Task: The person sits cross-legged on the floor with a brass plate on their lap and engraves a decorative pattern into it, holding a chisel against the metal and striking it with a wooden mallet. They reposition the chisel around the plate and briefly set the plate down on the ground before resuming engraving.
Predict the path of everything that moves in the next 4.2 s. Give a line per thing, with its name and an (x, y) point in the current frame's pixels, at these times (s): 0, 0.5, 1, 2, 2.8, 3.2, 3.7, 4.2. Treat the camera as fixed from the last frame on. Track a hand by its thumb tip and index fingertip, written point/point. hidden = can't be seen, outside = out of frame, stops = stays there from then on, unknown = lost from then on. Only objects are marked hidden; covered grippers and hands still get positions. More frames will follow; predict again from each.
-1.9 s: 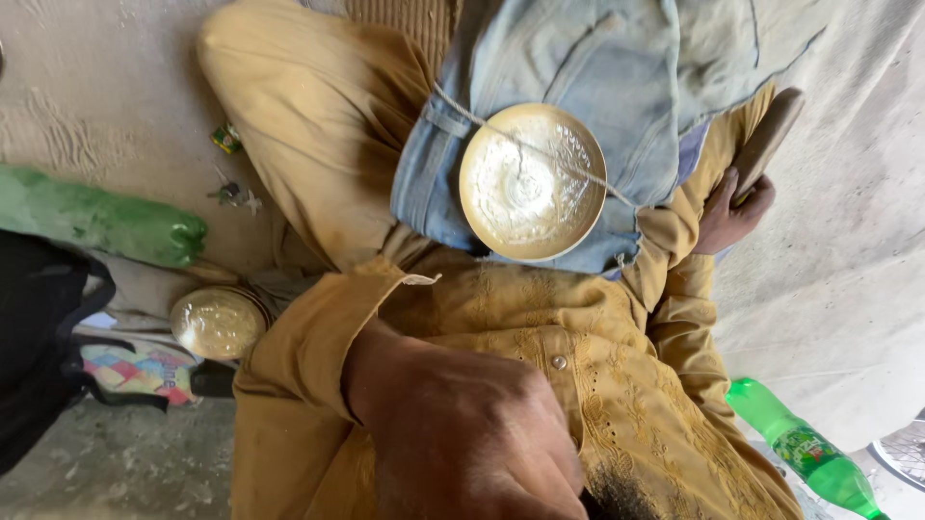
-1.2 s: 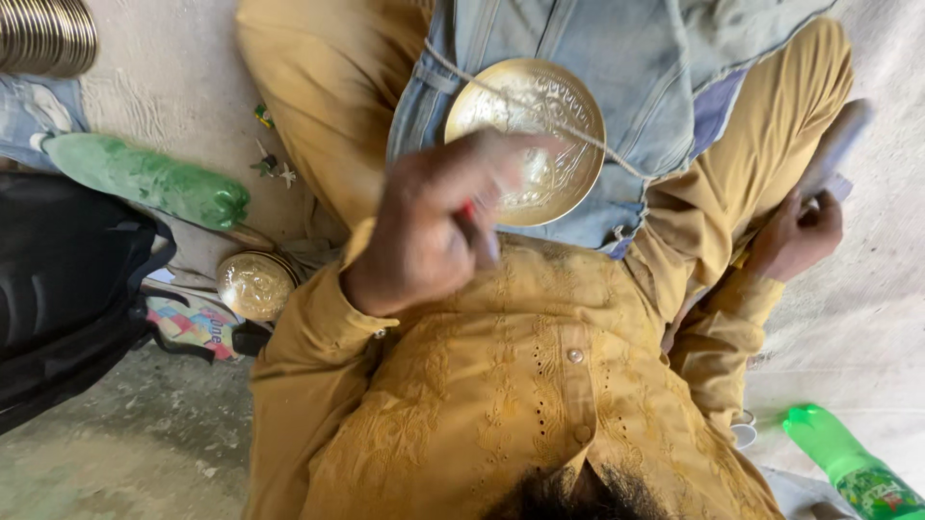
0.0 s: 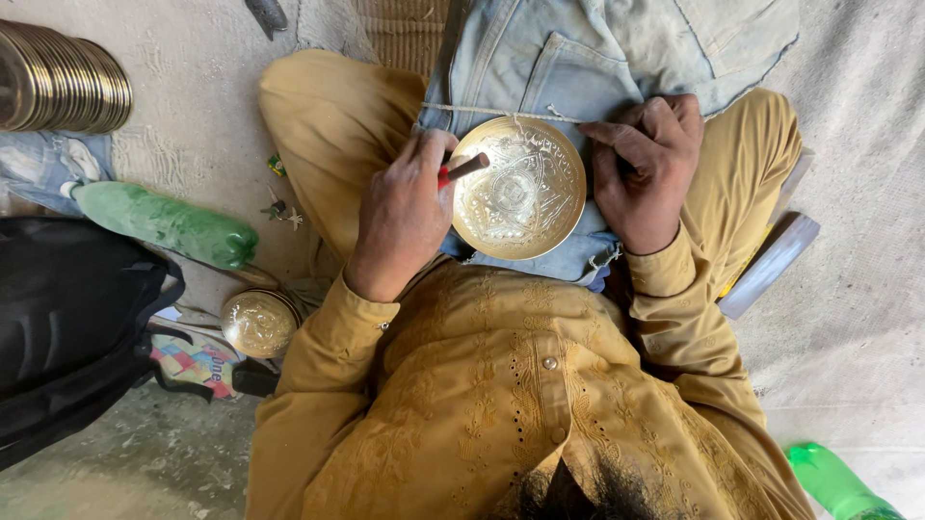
engraved brass plate: (516, 188) (559, 171) (566, 112) (527, 121) (405, 42) outside outside outside
chisel with red band: (448, 175) (453, 182) (464, 138) (441, 145) (316, 70) (309, 17) (339, 9) (346, 3)
left hand: (454, 170)/(448, 149) (478, 145)/(471, 133) (483, 118)/(481, 91) (467, 111)/(465, 90) (327, 30)/(343, 27) outside outside outside
right hand: (599, 144)/(587, 127) (606, 171)/(616, 143) (618, 142)/(631, 119) (614, 146)/(617, 116) (609, 136)/(597, 119) (610, 161)/(603, 142) (607, 165)/(600, 148) (598, 156)/(596, 141)

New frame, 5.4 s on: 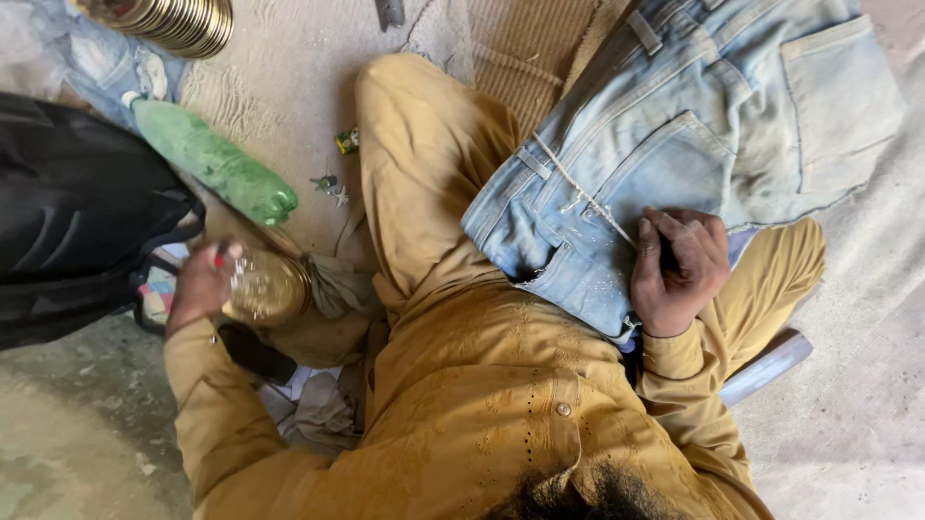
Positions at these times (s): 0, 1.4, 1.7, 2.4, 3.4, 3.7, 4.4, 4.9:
engraved brass plate: hidden outside outside (656, 179) (623, 211) (629, 210) (639, 217) (639, 217)
chisel with red band: (220, 260) outside outside (575, 171) (567, 221) (562, 165) (652, 188) (653, 202)
wooden mallet stick with yellow tape: (799, 313) (799, 313) (799, 313) (799, 313) hidden hidden (736, 372) (868, 345)
left hand: (248, 226)/(241, 234) outside outside (590, 157)/(612, 120) (566, 217)/(573, 208) (583, 179)/(585, 161) (656, 215)/(669, 167) (657, 228)/(669, 183)
right hand: (646, 222)/(647, 210) (658, 255)/(660, 245) (650, 246)/(652, 235) (676, 213)/(731, 189) (665, 218)/(704, 182) (789, 263)/(813, 251) (743, 323)/(768, 308) (798, 351)/(827, 345)

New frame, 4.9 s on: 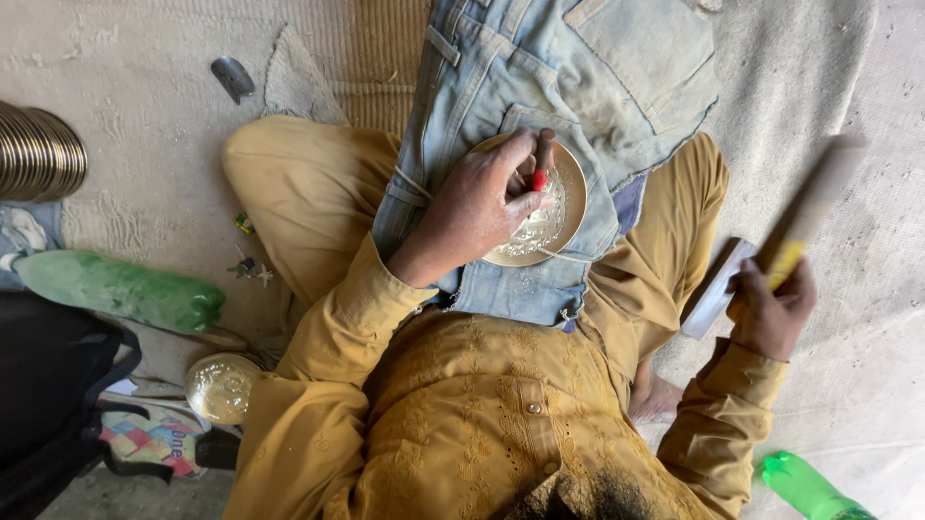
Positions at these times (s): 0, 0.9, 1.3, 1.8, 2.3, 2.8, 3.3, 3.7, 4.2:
chisel with red band: (539, 176) (557, 167) (561, 171) (567, 181) (574, 186) (580, 190) (583, 190) (584, 196) (583, 201)
wooden mallet stick with yellow tape: (802, 224) (708, 127) (707, 132) (699, 169) (679, 189) (764, 181) (696, 202) (702, 208) (734, 200)
left hand: (553, 198)/(546, 153) (568, 194)/(569, 141) (568, 194)/(571, 152) (565, 208)/(591, 146) (570, 213)/(575, 181) (573, 222)/(576, 191) (572, 221)/(576, 195) (566, 225)/(583, 196) (569, 229)/(587, 200)
right hand: (740, 255)/(764, 239) (751, 182)/(729, 156) (740, 180)/(725, 154) (744, 191)/(752, 146) (723, 219)/(736, 171) (705, 227)/(742, 191) (695, 239)/(724, 210) (693, 245)/(720, 217) (681, 249)/(707, 212)

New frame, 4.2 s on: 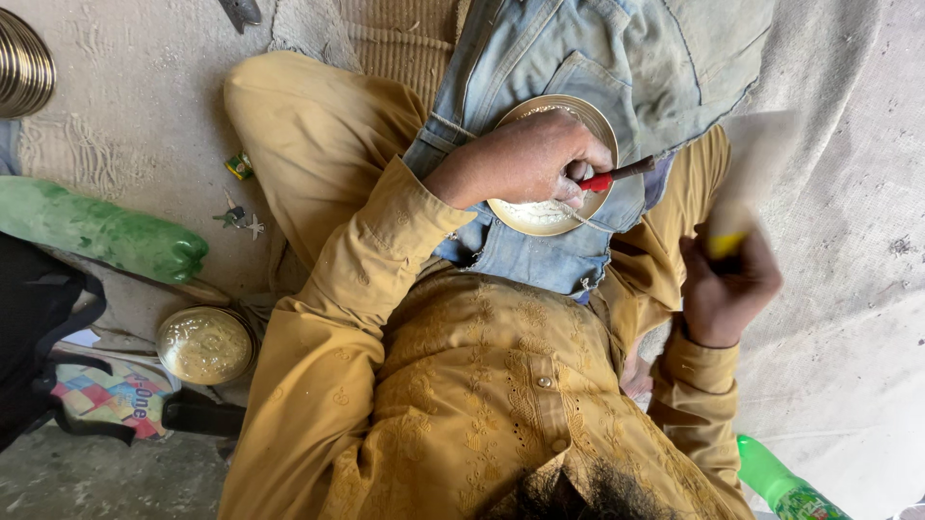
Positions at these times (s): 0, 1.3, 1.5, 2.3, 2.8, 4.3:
chisel with red band: (598, 182) (589, 195) (586, 199) (561, 153) (498, 189) (558, 122)
wooden mallet stick with yellow tape: (743, 195) (726, 229) (717, 232) (766, 216) (654, 159) (737, 74)
left hand: (580, 209)/(602, 181) (566, 221)/(584, 198) (562, 222)/(583, 201) (556, 176)/(558, 160) (500, 200)/(495, 187) (559, 149)/(564, 108)
right hand: (683, 240)/(714, 206) (670, 256)/(703, 233) (669, 257)/(707, 233) (672, 230)/(709, 220) (612, 173)/(653, 159) (753, 131)/(757, 85)

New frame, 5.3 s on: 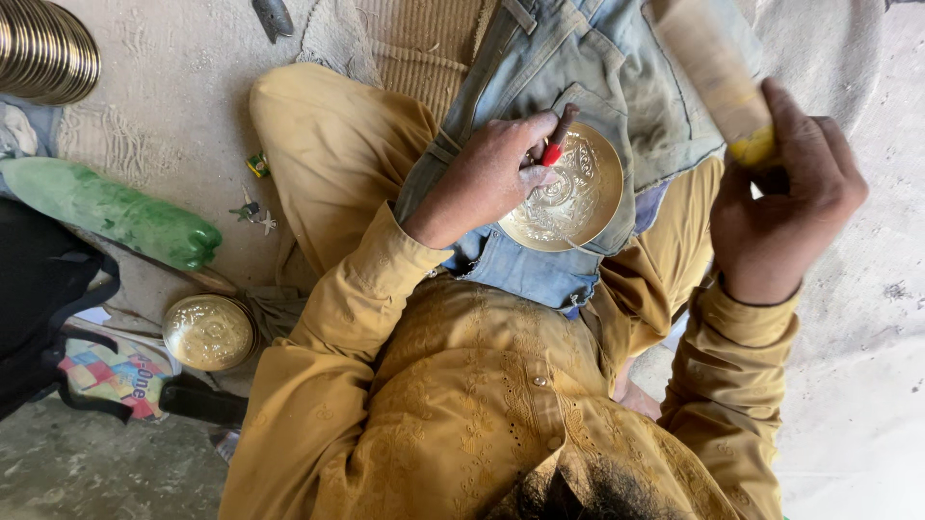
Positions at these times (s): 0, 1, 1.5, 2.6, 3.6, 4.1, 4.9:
engraved brass plate: (561, 185) (561, 185) (561, 185) (542, 207) (539, 220) stops
chisel with red band: (552, 152) (518, 201) (515, 205) (491, 210) (530, 188) (521, 193) (515, 200)
wooden mallet stick with yellow tape: (726, 94) (631, 158) (609, 149) (595, 213) (643, 192) (616, 184) (615, 183)
left hand: (561, 175)/(553, 150) (531, 221)/(514, 206) (532, 226)/(515, 207) (498, 227)/(490, 206) (535, 207)/(540, 167) (530, 212)/(524, 187) (526, 223)/(513, 205)
right hand: (752, 136)/(744, 95) (693, 139)/(653, 121) (652, 132)/(621, 124) (573, 242)/(600, 223) (640, 228)/(669, 178) (682, 185)/(671, 166) (684, 175)/(667, 170)

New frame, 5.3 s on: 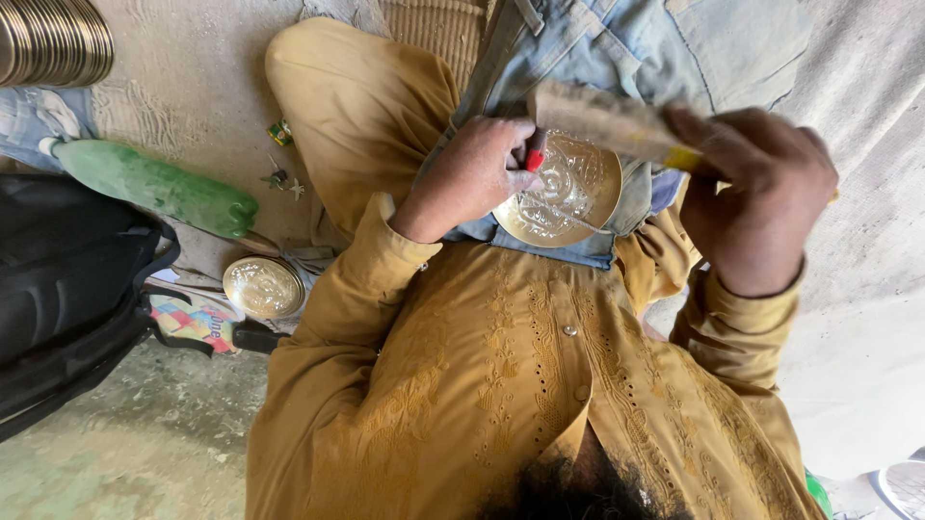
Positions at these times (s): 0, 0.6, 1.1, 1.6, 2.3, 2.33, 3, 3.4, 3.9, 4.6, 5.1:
engraved brass plate: (558, 186) (558, 186) (558, 186) (549, 170) (555, 153) (555, 152) (577, 130) (589, 134) (585, 142) stops
chisel with red band: (535, 159) (534, 163) (534, 160) (517, 107) (513, 97) (515, 96) (530, 76) (557, 104) (618, 125) (633, 117) (633, 132)
wooden mallet stick with yellow tape: (643, 136) (644, 127) (641, 137) (613, 160) (622, 153) (619, 150) (660, 117) (705, 122) (738, 164) (746, 148) (796, 151)
left hand: (545, 181)/(531, 161) (543, 186)/(527, 167) (540, 187)/(521, 166) (521, 118)/(515, 96) (516, 113)/(518, 81) (515, 110)/(519, 77) (521, 86)/(526, 67) (565, 117)/(565, 93) (615, 145)/(627, 104) (625, 141)/(640, 114) (625, 161)/(656, 115)
right hand: (718, 118)/(689, 99) (715, 118)/(689, 89) (701, 132)/(680, 106) (596, 199)/(619, 180) (595, 187)/(619, 178) (596, 185)/(621, 176) (626, 155)/(654, 140) (652, 151)/(678, 147) (687, 206)/(740, 169) (772, 185)/(804, 148) (753, 198)/(788, 163)

